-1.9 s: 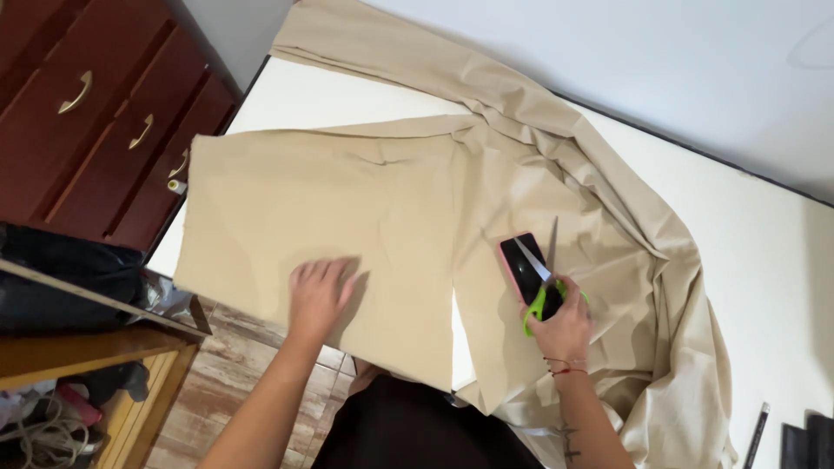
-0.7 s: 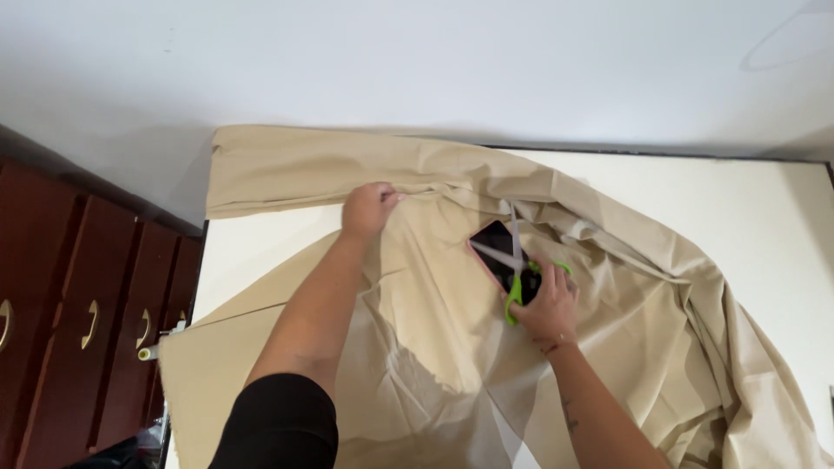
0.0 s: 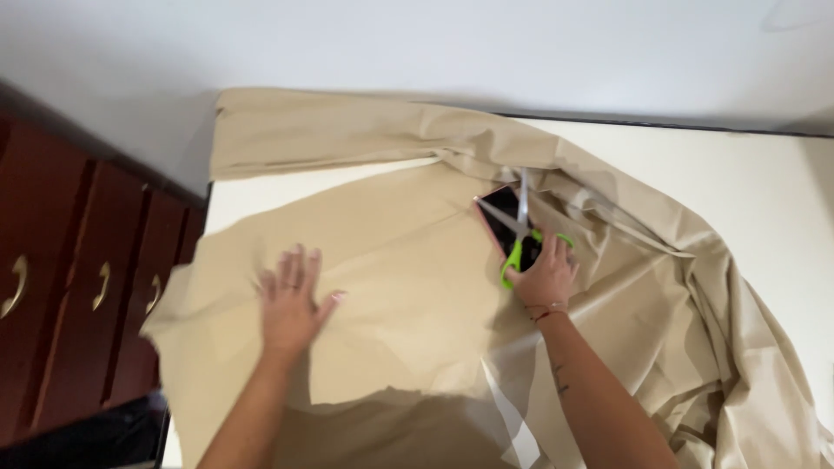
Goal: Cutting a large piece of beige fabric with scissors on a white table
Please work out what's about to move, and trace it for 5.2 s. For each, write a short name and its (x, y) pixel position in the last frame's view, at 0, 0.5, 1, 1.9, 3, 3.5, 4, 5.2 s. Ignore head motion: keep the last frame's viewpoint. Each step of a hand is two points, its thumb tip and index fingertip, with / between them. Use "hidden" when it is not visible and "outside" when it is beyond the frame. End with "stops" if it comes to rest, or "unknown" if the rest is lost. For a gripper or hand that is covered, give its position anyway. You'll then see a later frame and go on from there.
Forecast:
green-handled scissors: (523, 229) (531, 318) (548, 424) (497, 378) (498, 380) (489, 353) (491, 358) (481, 337)
large beige fabric: (586, 254) (607, 260) stops
smaller beige fabric panel: (332, 313) (328, 351) stops
left hand: (337, 293)/(315, 250) (416, 357)/(403, 311) (486, 389)/(473, 374) (485, 391)/(467, 391) stops
right hand: (511, 269)/(541, 229) (531, 341)/(543, 304) (561, 452)/(539, 433) (505, 405)/(493, 391) (500, 409)/(491, 393) (493, 377)/(484, 367) (493, 380)/(485, 369) (483, 359)/(476, 348)

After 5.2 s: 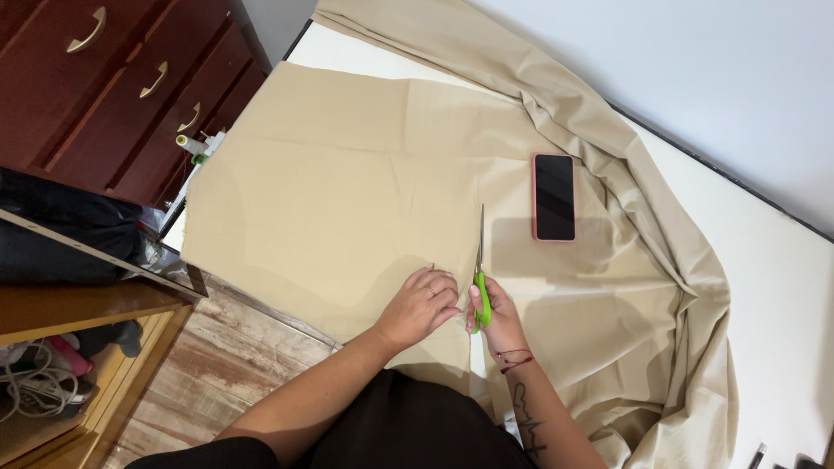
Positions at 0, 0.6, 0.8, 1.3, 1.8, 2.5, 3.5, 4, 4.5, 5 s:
green-handled scissors: (480, 270) (482, 254) (482, 254) (482, 246) (481, 238) (482, 216) (485, 199) (483, 199) (485, 181) (484, 177)
right hand: (474, 286)/(469, 279) (478, 265)/(471, 264) (475, 268)/(469, 265) (477, 259)/(471, 257) (476, 251)/(470, 250) (478, 227)/(472, 230) (480, 210)/(474, 214) (476, 210)/(475, 220) (479, 189)/(476, 201) (477, 188)/(477, 202)

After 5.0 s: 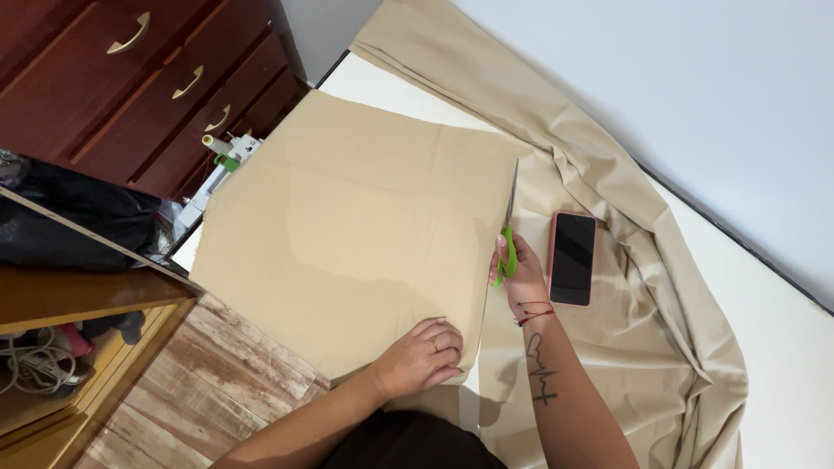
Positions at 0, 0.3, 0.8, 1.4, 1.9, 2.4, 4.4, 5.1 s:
green-handled scissors: (507, 225) (513, 209) (515, 208) (515, 215) (513, 202) (511, 203) outside hidden
smaller beige fabric panel: (360, 248) (360, 248) (360, 248) (361, 232) (363, 234) (367, 229) (558, 405) outside
left hand: (464, 370)/(450, 366) (466, 372)/(450, 367) (468, 369)/(453, 365) (521, 136)/(510, 131) (509, 145)/(500, 146) (511, 143)/(502, 143) outside outside
right hand: (498, 236)/(496, 250) (506, 218)/(500, 227) (503, 220)/(501, 232) (508, 227)/(501, 224) (506, 214)/(502, 207) (501, 216)/(498, 208) (493, 451)/(568, 450) unknown

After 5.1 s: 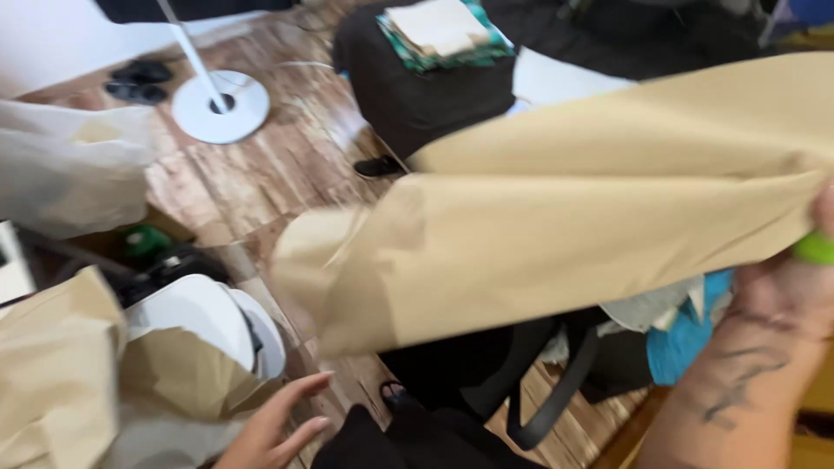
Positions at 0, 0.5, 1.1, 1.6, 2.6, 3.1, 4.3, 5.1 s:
green-handled scissors: (816, 245) outside (271, 318) outside (63, 340) outside (90, 270) (74, 381)
phone in pink case: outside outside outside outside (38, 383) outside (90, 315) (134, 397)
large beige fabric: (52, 378) (52, 378) (52, 378) (52, 378) (52, 378) (63, 430) (99, 421) (145, 406)
smaller beige fabric panel: (560, 221) (644, 264) hidden hidden hidden hidden hidden hidden
left hand: (327, 425)/(332, 381) (403, 412)/(402, 380) outside outside outside outside outside outside
right hand: (795, 186)/(779, 135) (781, 342)/(767, 344) (256, 336)/(241, 310) outside (93, 375)/(67, 329) outside (132, 292)/(92, 273) (77, 388)/(47, 402)

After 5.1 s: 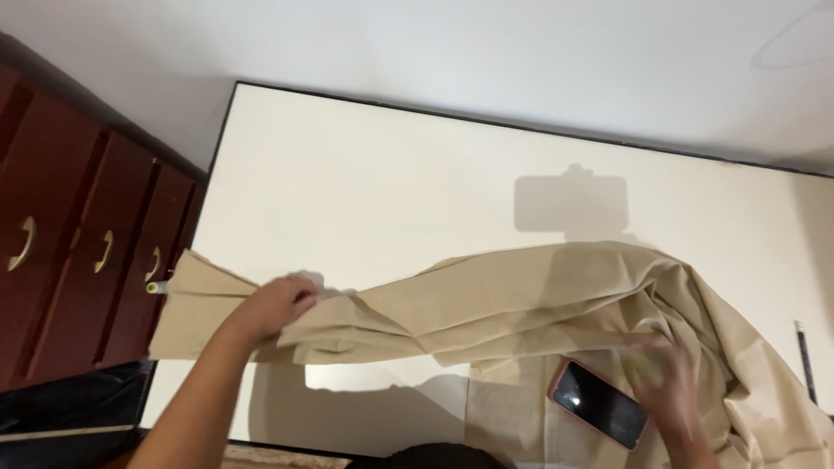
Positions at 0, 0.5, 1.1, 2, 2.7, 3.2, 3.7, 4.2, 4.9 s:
green-handled scissors: (639, 365) (570, 248) (700, 192) (629, 415) (659, 434) (659, 417) (611, 272) (583, 247) (575, 224)
phone in pink case: (598, 404) (598, 404) (598, 404) (602, 413) (629, 426) (641, 384) (575, 253) (543, 225) (544, 220)
large beige fabric: (547, 306) (527, 313) (545, 202) (528, 273) (536, 270) (520, 314) (490, 270) (487, 242) (477, 251)
left hand: (322, 297)/(312, 303) (305, 321)/(296, 327) (407, 172)/(415, 174) (355, 354)/(363, 346) (498, 399)/(522, 348) (499, 454)/(518, 432) (340, 203)/(329, 167) (348, 299)/(349, 299) (271, 357)/(281, 344)
right hand: (631, 362)/(629, 334) (573, 261)/(572, 242) (670, 207)/(695, 205) (603, 438)/(624, 403) (633, 459)/(675, 426) (631, 407)/(669, 390) (572, 281)/(617, 279) (545, 267)/(597, 245) (545, 246)/(588, 234)

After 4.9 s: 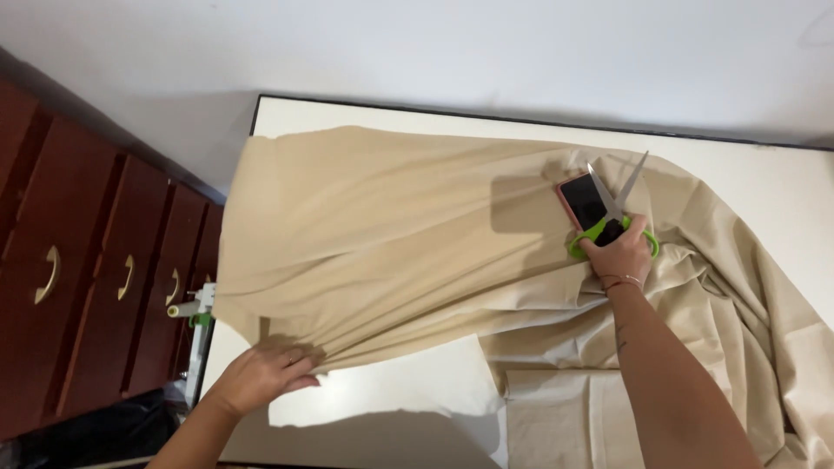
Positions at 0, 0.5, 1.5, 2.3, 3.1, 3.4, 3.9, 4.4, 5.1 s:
green-handled scissors: (614, 214) (596, 220) outside (718, 401) (599, 213) (567, 189) (542, 206) (579, 421) outside
phone in pink case: (590, 210) (574, 230) (573, 261) (573, 261) (569, 199) (545, 181) (525, 209) (531, 222) (531, 222)
large beige fabric: (515, 248) (508, 263) (532, 303) (519, 332) (509, 287) (495, 261) (491, 270) (516, 291) (516, 310)
left hand: (315, 371)/(325, 357) (359, 376)/(377, 352) (226, 365)/(248, 349) (320, 376)/(326, 351) (392, 175)/(389, 143) (408, 286)/(407, 243) (418, 339)/(425, 319) (503, 435)/(489, 410) (486, 402)/(492, 409)
right hand: (583, 238)/(628, 222) (572, 246)/(607, 224) outside (680, 388)/(689, 374) (553, 235)/(603, 215) (536, 216)/(578, 192) (516, 233)/(559, 216) (578, 443)/(582, 404) outside

